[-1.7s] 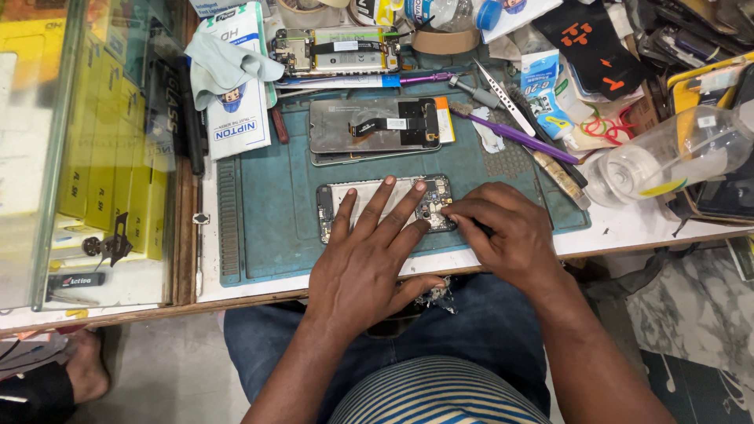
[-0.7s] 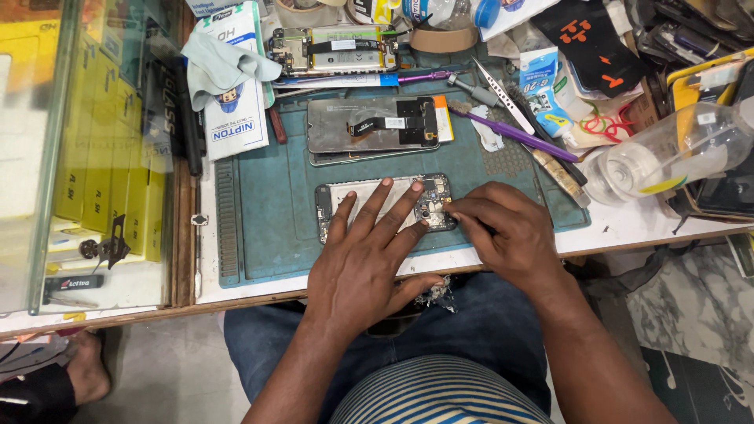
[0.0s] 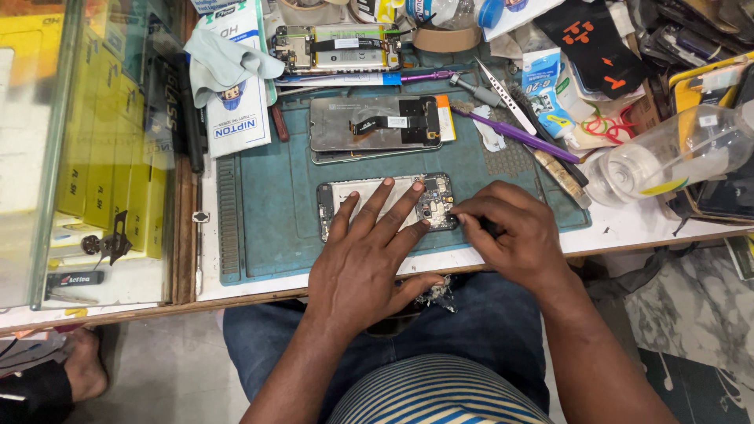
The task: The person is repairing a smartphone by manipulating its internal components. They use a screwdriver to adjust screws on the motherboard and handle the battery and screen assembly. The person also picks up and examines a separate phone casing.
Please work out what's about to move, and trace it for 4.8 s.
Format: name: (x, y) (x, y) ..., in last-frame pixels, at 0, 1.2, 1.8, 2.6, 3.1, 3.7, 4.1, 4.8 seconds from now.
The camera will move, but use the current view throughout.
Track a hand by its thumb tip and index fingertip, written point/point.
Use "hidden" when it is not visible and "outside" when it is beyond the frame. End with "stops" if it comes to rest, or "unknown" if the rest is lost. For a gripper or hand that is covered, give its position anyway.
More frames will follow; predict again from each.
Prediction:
phone chassis with motherboard: (386, 207) (386, 207) (386, 207) (386, 207) (386, 207) (386, 207) (386, 207) (404, 205)
phone screen with flex cable: (375, 124) (375, 124) (375, 124) (380, 123) (401, 101) (424, 230) (466, 264) (563, 183)
small thin screwdriver: (483, 224) (487, 184) (495, 178) hidden hidden hidden hidden hidden
left hand: (444, 285)/(423, 225) (412, 267)/(403, 234) (390, 242)/(395, 203) (425, 235)/(413, 181) (404, 211)/(384, 170) (396, 221)/(403, 209) (454, 240)/(442, 232) (414, 247)/(440, 171)
right hand: (462, 216)/(458, 205) (490, 189)/(483, 175) (507, 191)/(504, 165) (430, 158)/(417, 83) (446, 151)/(452, 78) (484, 281)/(474, 206) (516, 257)/(451, 256) (584, 223)/(538, 163)

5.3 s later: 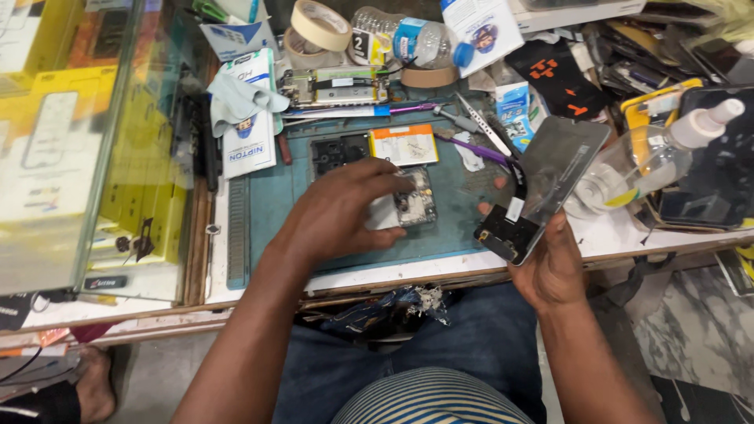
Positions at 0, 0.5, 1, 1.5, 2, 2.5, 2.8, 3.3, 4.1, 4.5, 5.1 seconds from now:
phone chassis with motherboard: (384, 203) (337, 185) (325, 189) (307, 184) (312, 187) (321, 183) (327, 183) (366, 195) (377, 205) stops
phone screen with flex cable: (543, 191) (504, 188) (435, 211) (440, 217) (459, 202) (445, 210) (430, 215) (419, 198) (387, 208) (385, 209) (380, 200)
left hand: (398, 235)/(411, 184) (330, 179)/(338, 140) (299, 176)/(321, 143) (273, 174)/(302, 131) (274, 178)/(309, 134) (291, 174)/(313, 135) (308, 176)/(313, 139) (360, 186)/(344, 140) (375, 188)/(354, 146) (386, 192)/(352, 146) (375, 172)/(339, 150)
right hand: (565, 217)/(529, 173) (507, 232)/(494, 176) (431, 272)/(436, 199) (438, 273)/(442, 204) (455, 259)/(456, 186) (440, 268)/(447, 195) (426, 273)/(438, 201) (418, 252)/(429, 180) (390, 247)/(389, 182) (392, 246)/(384, 182) (419, 274)/(416, 255)

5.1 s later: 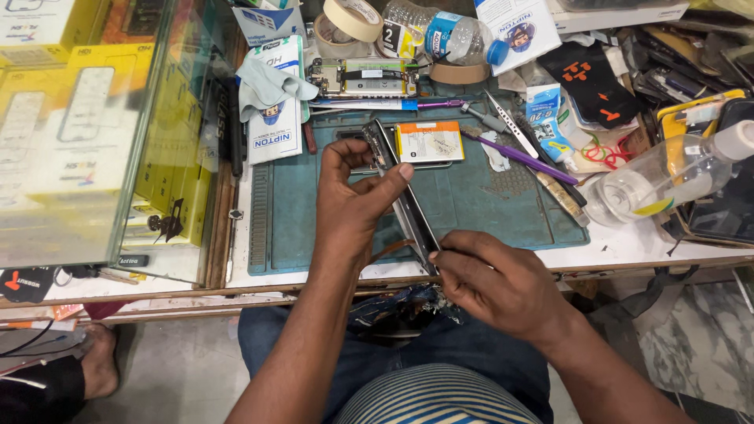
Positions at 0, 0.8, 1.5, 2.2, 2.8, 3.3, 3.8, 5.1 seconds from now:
phone chassis with motherboard: (401, 203) (399, 207) (399, 211) (405, 212) (409, 211) (399, 213) (436, 191) (398, 218)
phone screen with flex cable: (411, 198) (412, 202) (412, 202) (419, 205) (413, 207) (404, 213) hidden hidden
left hand: (405, 170)/(368, 146) (404, 173)/(367, 154) (399, 181)/(366, 155) (409, 192)/(376, 153) (412, 195)/(381, 158) (410, 194)/(386, 160) (390, 171)/(393, 161) (351, 226)/(332, 209)
right hand: (442, 274)/(441, 255) (448, 297)/(440, 262) (455, 253)/(440, 226) (440, 263)/(439, 235) (435, 273)/(426, 219) (415, 295)/(416, 218) (493, 242)/(438, 210) (421, 259)/(428, 184)

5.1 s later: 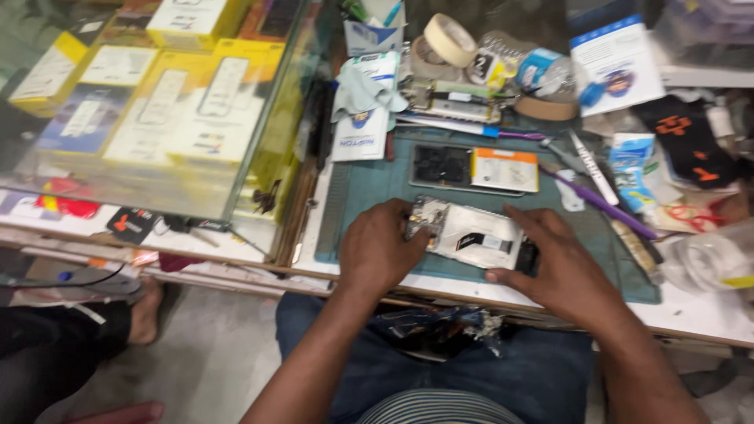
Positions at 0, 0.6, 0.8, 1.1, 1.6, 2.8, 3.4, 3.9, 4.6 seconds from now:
phone chassis with motherboard: (471, 234) (473, 236) (471, 235) (473, 238) (461, 234) (453, 233) (453, 232) (455, 234) (468, 238)
left hand: (425, 234)/(408, 214) (431, 233)/(412, 215) (430, 235)/(414, 225) (420, 228)/(421, 209) stops
right hand: (487, 278)/(506, 208) (498, 279)/(505, 216) (498, 281)/(505, 218) (496, 276)/(506, 214) (455, 255)/(455, 241) (459, 258)/(447, 244) (464, 256)/(452, 242) (461, 252)/(452, 239) (501, 236)/(494, 223)

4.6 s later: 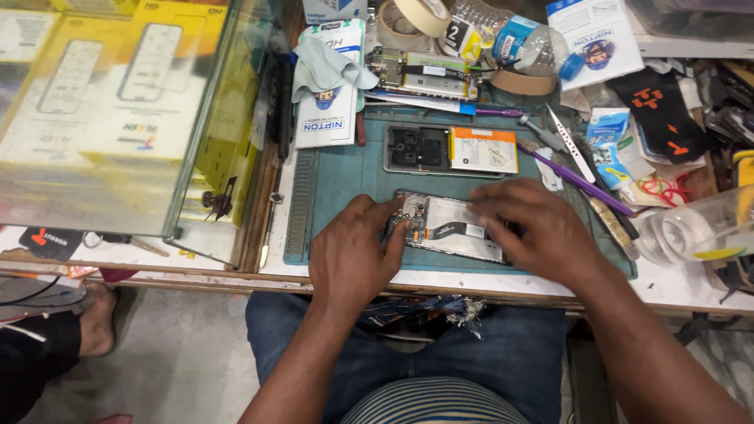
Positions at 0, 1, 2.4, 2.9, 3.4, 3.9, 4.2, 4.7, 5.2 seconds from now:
orange and white phone battery: (483, 150) (481, 150) (518, 194) (505, 175) (460, 216) (461, 227) stops
right hand: (483, 223)/(476, 209) (500, 175)/(475, 128) (516, 228)/(531, 158) (507, 215)/(517, 154) (470, 254)/(473, 195) (475, 261)/(467, 208) (513, 240)/(515, 203) (522, 241)/(513, 225) (525, 243)/(511, 227)

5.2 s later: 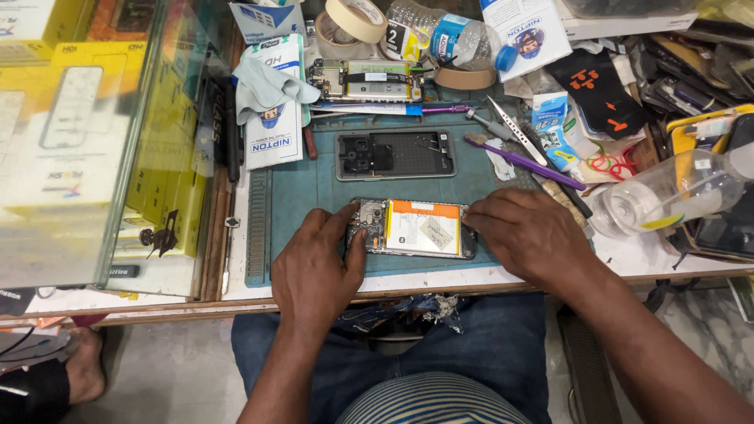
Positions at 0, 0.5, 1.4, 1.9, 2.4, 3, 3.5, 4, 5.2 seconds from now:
phone chassis with motherboard: (412, 227) (411, 230) (402, 229) (396, 228) (396, 230) (395, 234) (394, 235) (407, 234) (408, 218)
left hand: (359, 232)/(353, 204) (359, 232)/(353, 205) (357, 232)/(350, 204) (383, 247)/(348, 205) (352, 232)/(348, 205) (360, 231)/(341, 198) (366, 234)/(345, 209) (369, 226)/(362, 209) (377, 205)/(381, 196)
right hand: (486, 235)/(470, 221) (482, 231)/(468, 220) (425, 275)/(411, 218) (403, 240)/(392, 208) (402, 242)/(389, 210) (408, 270)/(388, 195) (406, 272)/(389, 200) (415, 229)/(415, 203) (393, 179)/(384, 169)

